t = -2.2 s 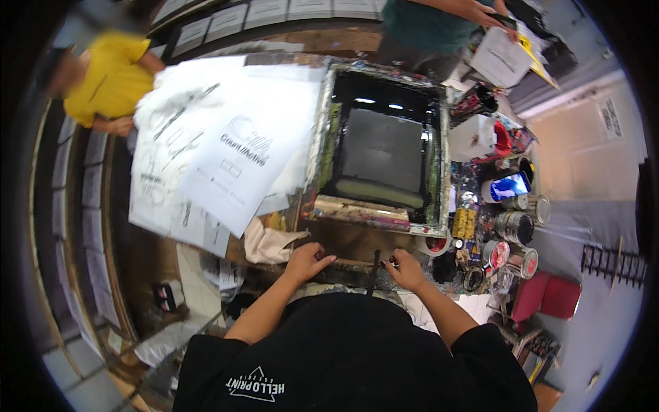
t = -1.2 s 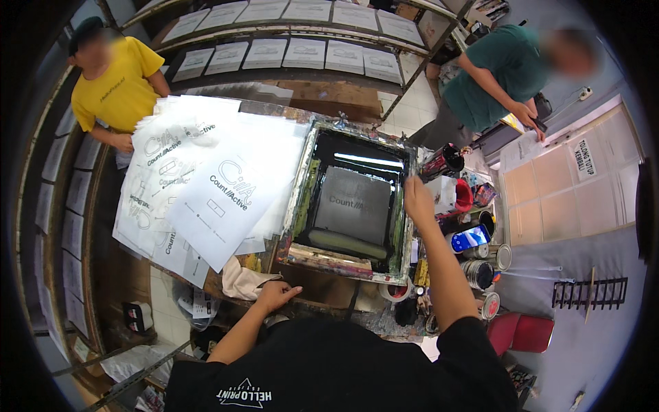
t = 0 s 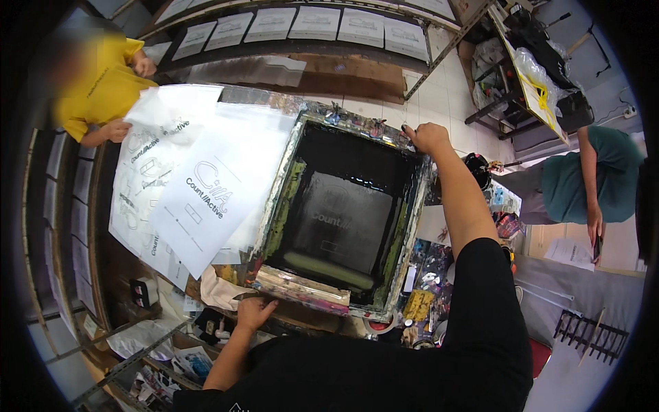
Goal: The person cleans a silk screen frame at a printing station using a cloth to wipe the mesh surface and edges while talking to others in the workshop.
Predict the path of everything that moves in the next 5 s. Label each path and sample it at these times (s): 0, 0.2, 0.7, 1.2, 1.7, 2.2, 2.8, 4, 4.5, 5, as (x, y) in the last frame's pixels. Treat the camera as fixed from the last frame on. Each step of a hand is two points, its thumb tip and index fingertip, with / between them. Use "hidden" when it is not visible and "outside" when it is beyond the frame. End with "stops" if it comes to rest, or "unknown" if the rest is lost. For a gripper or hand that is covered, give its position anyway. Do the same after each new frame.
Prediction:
left hand: (277, 303)/(262, 310) (277, 303)/(262, 310) (278, 303)/(263, 311) (280, 303)/(266, 311) (280, 302)/(267, 310) (277, 303)/(262, 310) (279, 305)/(263, 307) (281, 297)/(272, 298) (281, 298)/(273, 299) (206, 255)/(199, 261)
right hand: (405, 128)/(421, 137) (407, 129)/(420, 136) (408, 129)/(421, 138) (412, 129)/(426, 137) (410, 132)/(424, 139) (407, 135)/(418, 139) (406, 132)/(416, 118) (358, 327)/(361, 344) stops

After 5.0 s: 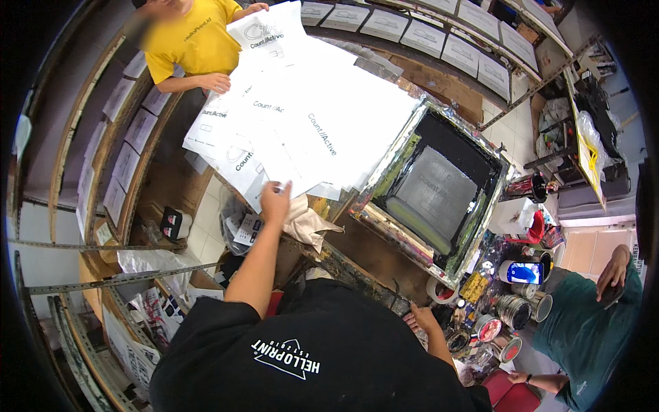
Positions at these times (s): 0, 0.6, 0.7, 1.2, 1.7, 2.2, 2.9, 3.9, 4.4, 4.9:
white sheet printed with Count//Active logo: (315, 137) (323, 134) (323, 132) (324, 122) (328, 132) (331, 139) (332, 139) (331, 137) stops
left hand: (296, 187)/(284, 192) (289, 169)/(286, 165) (288, 165)/(286, 160) (291, 150)/(286, 139) (295, 158)/(283, 143) (296, 172)/(291, 161) (301, 162)/(304, 161) (298, 165)/(295, 155) (294, 163)/(290, 152) (295, 157)/(292, 146)
right hand: (412, 303)/(404, 321) (411, 303)/(404, 321) (411, 303)/(404, 321) (369, 226)/(374, 219) (307, 217)/(313, 203) (306, 227)/(312, 212) (306, 222)/(315, 209) (333, 246)/(342, 236) (400, 304)/(405, 308) (405, 294)/(403, 307)

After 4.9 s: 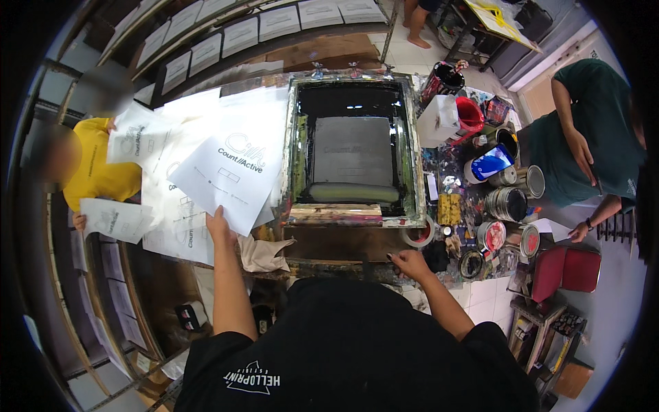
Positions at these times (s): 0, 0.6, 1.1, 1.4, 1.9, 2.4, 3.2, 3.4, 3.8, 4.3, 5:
white sheet printed with Count//Active logo: (235, 167) (227, 164) (225, 159) (221, 159) (226, 165) (230, 169) (229, 165) (225, 166) (225, 160) (224, 159) (229, 161)

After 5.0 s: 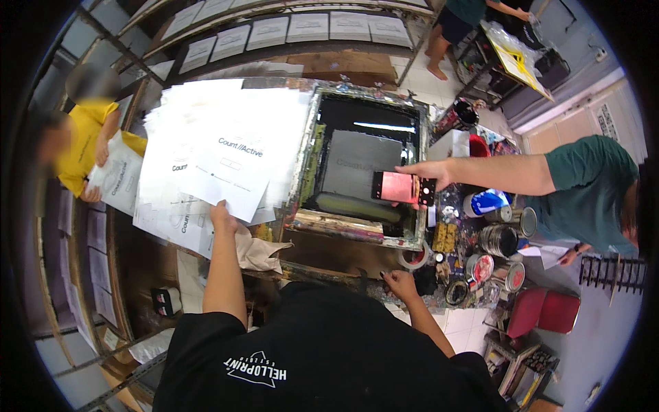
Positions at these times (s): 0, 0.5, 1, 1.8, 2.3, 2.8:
left hand: (223, 199)/(220, 193) (219, 200)/(219, 196) (242, 224)/(242, 232) (290, 257)/(282, 271) stops
right hand: (383, 274)/(388, 283) (381, 274)/(386, 284) (380, 275)/(386, 286) (379, 296)/(393, 290) stops

